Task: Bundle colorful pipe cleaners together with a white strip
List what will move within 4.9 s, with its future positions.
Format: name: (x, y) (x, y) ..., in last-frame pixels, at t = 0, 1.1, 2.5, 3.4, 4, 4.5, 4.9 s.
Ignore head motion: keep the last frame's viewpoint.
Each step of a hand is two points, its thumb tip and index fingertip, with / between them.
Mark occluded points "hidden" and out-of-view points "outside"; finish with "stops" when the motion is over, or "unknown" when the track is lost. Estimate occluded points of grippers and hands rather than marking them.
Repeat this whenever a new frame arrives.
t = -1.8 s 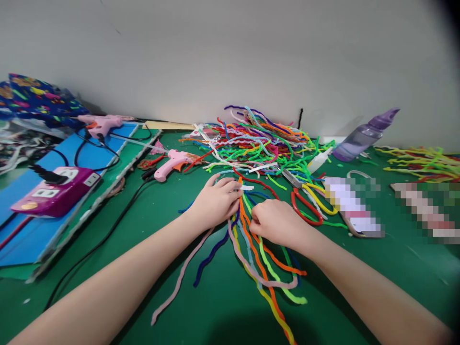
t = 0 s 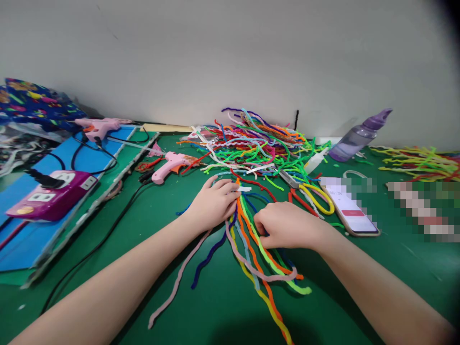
left hand: (237, 201)/(242, 197) (230, 196)/(239, 195) (234, 200)/(237, 193) (234, 200)/(237, 194) (235, 201)/(237, 194) (231, 196)/(236, 194) (231, 197)/(237, 193)
right hand: (267, 237)/(270, 237) (243, 207)/(244, 209) (243, 210)/(240, 208) (244, 227)/(247, 232) (247, 242)/(245, 239) (238, 213)/(238, 214) (241, 212)/(234, 210)

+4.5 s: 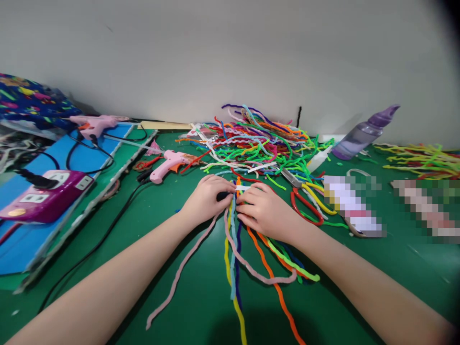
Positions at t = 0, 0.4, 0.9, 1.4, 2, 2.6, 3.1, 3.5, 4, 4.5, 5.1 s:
bundle of colorful pipe cleaners with white strip: (243, 233) (243, 233) (244, 232) (245, 233) (246, 230) (246, 231) (246, 231) (244, 230) (244, 230) (245, 233) (244, 221)
right hand: (240, 214)/(239, 215) (242, 213)/(235, 211) (235, 221)/(235, 209) (237, 231)/(235, 208) (249, 248)/(235, 210) (250, 248)/(232, 220) (249, 248)/(236, 229) (243, 241)/(231, 214) (247, 239)/(232, 213) (242, 249)/(237, 246) (231, 269)/(235, 272)

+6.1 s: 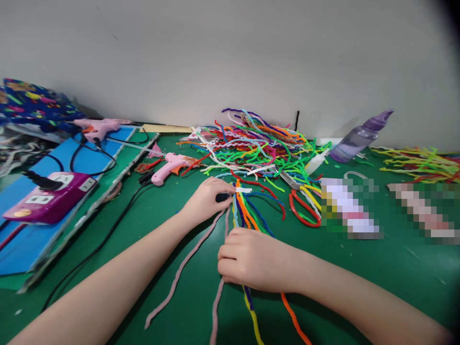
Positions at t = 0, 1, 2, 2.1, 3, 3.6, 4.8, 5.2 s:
left hand: (233, 198)/(239, 194) (233, 198)/(238, 194) (233, 198)/(238, 195) (233, 198)/(238, 195) (230, 197)/(238, 193) (231, 195)/(233, 194) (228, 193)/(226, 197) (218, 186)/(224, 186)
right hand: (225, 273)/(235, 275) (232, 318)/(233, 306) outside/(235, 322) outside/(241, 321) (251, 196)/(247, 193) (251, 194)/(247, 195) (247, 197)/(231, 189) (244, 193)/(227, 189)

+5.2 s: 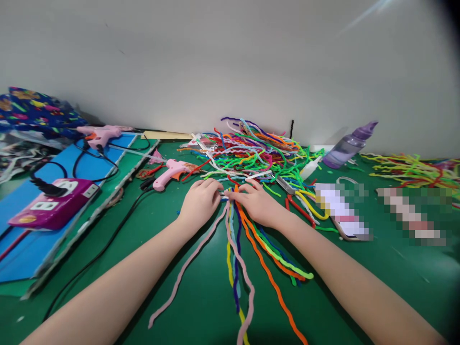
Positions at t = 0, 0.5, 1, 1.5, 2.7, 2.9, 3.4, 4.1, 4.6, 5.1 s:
left hand: (218, 192)/(223, 191) (222, 193)/(222, 193) (219, 191)/(213, 192) (218, 191)/(214, 195) (220, 193)/(219, 195) (219, 194)/(216, 199) (218, 189)/(217, 190) (233, 200)/(229, 198) (231, 199)/(224, 202) (220, 198)/(213, 210)
right hand: (242, 199)/(226, 194) (240, 195)/(227, 191) (240, 196)/(226, 192) (243, 196)/(227, 193) (242, 196)/(226, 196) (241, 197)/(227, 198) (240, 198)/(223, 198) (250, 191)/(239, 193) (249, 195)/(246, 200) (256, 196)/(254, 199)

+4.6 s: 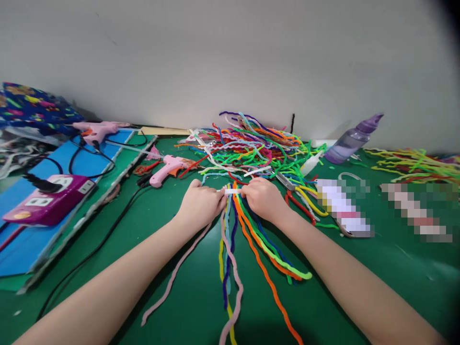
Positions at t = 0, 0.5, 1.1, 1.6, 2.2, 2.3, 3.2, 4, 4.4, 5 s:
left hand: (227, 195)/(221, 198) (216, 194)/(209, 206) (241, 214)/(246, 200) (242, 222)/(248, 202) (242, 222)/(248, 202) (242, 222)/(248, 202) (243, 221)/(249, 202) (243, 223)/(248, 203) (228, 196)/(227, 199) (223, 193)/(222, 192)
right hand: (246, 191)/(243, 196) (253, 192)/(252, 195) (246, 187)/(235, 183) (227, 182)/(226, 185) (228, 188)/(226, 188) (228, 188)/(226, 188) (228, 185)/(224, 184) (227, 186)/(226, 189) stops

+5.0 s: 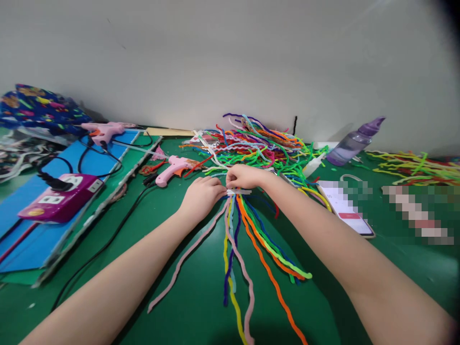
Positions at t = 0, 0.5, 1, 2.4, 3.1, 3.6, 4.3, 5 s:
left hand: (228, 193)/(227, 193) (228, 192)/(227, 193) (227, 192)/(227, 192) (228, 192)/(223, 195) (217, 186)/(221, 183) (217, 183)/(221, 178) (239, 202)/(239, 196) (243, 209)/(243, 198)
right hand: (233, 187)/(232, 190) (231, 186)/(229, 189) (229, 183)/(228, 185) (238, 189)/(233, 189) (231, 200)/(224, 195) (240, 184)/(227, 179) (247, 186)/(243, 186) (243, 184)/(241, 184)

